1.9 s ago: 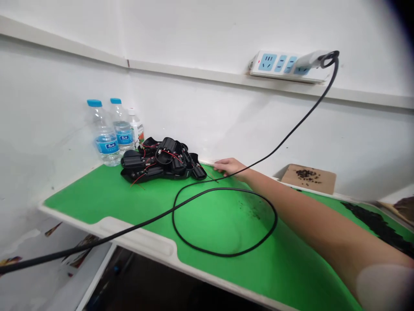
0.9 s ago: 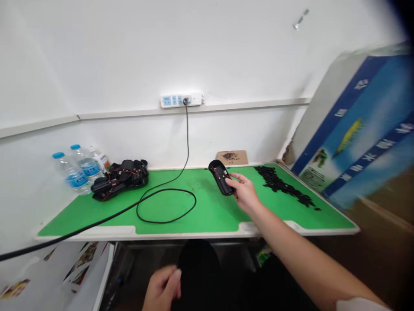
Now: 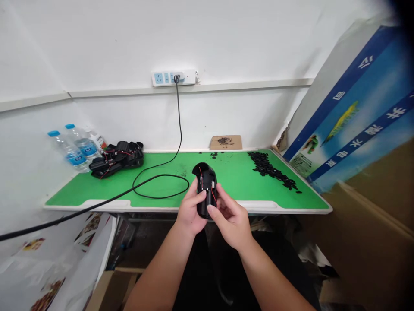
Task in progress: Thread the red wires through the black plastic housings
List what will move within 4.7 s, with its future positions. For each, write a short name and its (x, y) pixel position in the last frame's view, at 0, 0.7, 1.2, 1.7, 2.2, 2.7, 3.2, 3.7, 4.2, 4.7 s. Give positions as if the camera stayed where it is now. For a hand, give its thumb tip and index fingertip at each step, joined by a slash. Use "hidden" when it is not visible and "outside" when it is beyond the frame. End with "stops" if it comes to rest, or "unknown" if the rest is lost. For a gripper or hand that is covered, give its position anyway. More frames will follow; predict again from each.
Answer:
black plastic housing with red wires: (205, 188) (220, 184) (223, 167) (240, 166) (237, 165) (226, 162) stops
small black plastic piece: hidden hidden hidden (286, 179) (265, 165) (240, 149) (237, 151) (235, 153) stops
left hand: (208, 191)/(207, 176) (227, 193)/(215, 172) (227, 163)/(224, 161) (240, 161)/(241, 159) (237, 161)/(239, 159) (231, 156)/(230, 156) (231, 153)/(228, 154) (234, 154)/(225, 152) stops
right hand: (211, 208)/(216, 183) (222, 193)/(225, 202) (262, 169)/(260, 168) (281, 180)/(281, 176) (282, 180)/(282, 183) (241, 148)/(241, 152) (238, 149)/(235, 151) (236, 152)/(234, 152) (235, 155)/(233, 154) (234, 155)/(234, 155)

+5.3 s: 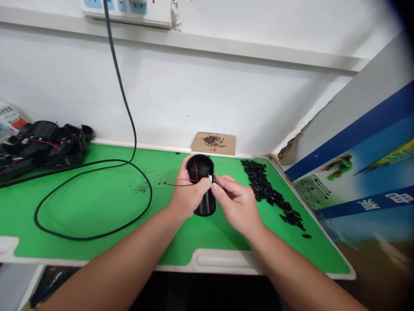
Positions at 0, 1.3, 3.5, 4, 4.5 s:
black plastic housing with red wires: hidden hidden (17, 176) (19, 141) (137, 234)
right hand: (212, 186)/(207, 186) (209, 185)/(206, 172) (26, 184)/(26, 172) (24, 145)/(39, 148) (173, 242)/(170, 232)

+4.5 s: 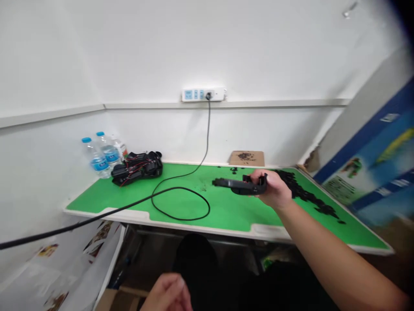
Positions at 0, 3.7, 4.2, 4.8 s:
black plastic housing with red wires: hidden (186, 178) (186, 169) (242, 243)
right hand: (265, 178)/(255, 184) (185, 168)/(190, 166) (198, 157)/(200, 162) (247, 212)/(261, 221)

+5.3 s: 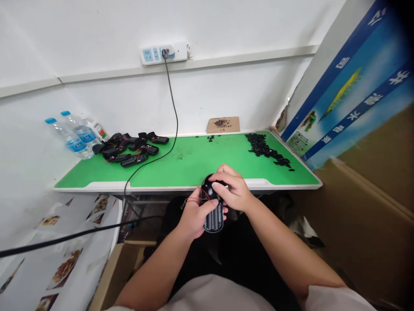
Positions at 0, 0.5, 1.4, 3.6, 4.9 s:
black plastic housing with red wires: (213, 206) (200, 201) (199, 205) hidden hidden
black plastic housing with red wires: (135, 159) (135, 159) (135, 159) (185, 197) (203, 192)
left hand: (219, 198)/(213, 189) (206, 197)/(198, 189) (209, 210)/(199, 192) (165, 265)/(174, 258) (209, 198)/(205, 187)
right hand: (215, 183)/(211, 180) (215, 205)/(208, 194) (208, 209)/(207, 190) (203, 185)/(198, 183) unknown

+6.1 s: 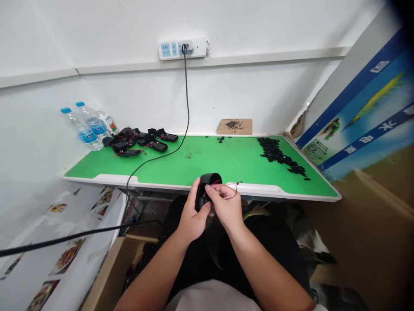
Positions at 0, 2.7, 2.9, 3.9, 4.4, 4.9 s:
black plastic housing with red wires: (127, 152) (173, 140) (185, 147) (217, 171) (212, 178) (210, 182)
right hand: (206, 186)/(208, 192) (182, 145)/(180, 147) (199, 164)/(195, 157) (210, 171)/(210, 181) (214, 165)/(215, 173) (223, 177)/(222, 168)

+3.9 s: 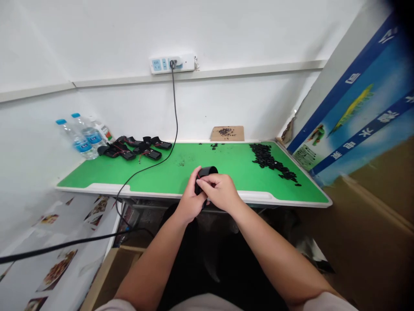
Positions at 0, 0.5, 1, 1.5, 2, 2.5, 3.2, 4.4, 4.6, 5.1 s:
black plastic housing with red wires: (205, 181) (198, 189) (198, 192) (196, 198) (195, 187) (200, 182) (201, 191) hidden hidden hidden
black plastic housing with red wires: (151, 154) (151, 154) (151, 154) (151, 154) (151, 154) (151, 154) (151, 154) (151, 157) (151, 158) (186, 157)
left hand: (214, 188)/(201, 167) (199, 182)/(194, 171) (202, 190)/(192, 173) (198, 190)/(194, 180) (203, 186)/(197, 179) (208, 184)/(201, 174) (214, 193)/(205, 179) unknown
right hand: (199, 181)/(199, 191) (203, 175)/(204, 182) (211, 186)/(211, 178) (213, 179)/(207, 168) (226, 186)/(224, 180) (213, 190)/(210, 178) (216, 201)/(218, 186) unknown

